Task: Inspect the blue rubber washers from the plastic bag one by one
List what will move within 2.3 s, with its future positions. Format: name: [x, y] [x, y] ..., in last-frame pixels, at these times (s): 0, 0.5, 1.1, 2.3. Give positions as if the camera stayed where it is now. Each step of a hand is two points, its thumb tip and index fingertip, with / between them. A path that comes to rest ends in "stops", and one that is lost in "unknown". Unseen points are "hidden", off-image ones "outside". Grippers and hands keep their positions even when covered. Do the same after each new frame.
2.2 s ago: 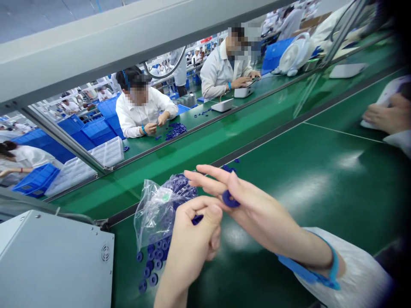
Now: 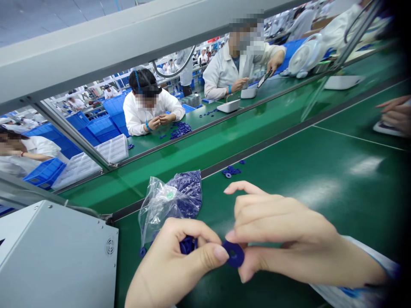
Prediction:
left hand: [228, 247]/[219, 251] [221, 248]/[222, 255] [221, 246]/[223, 261] [219, 248]/[220, 252]
right hand: [235, 275]/[236, 251] [236, 255]/[244, 266] [232, 263]/[232, 260] [231, 275]/[223, 251]

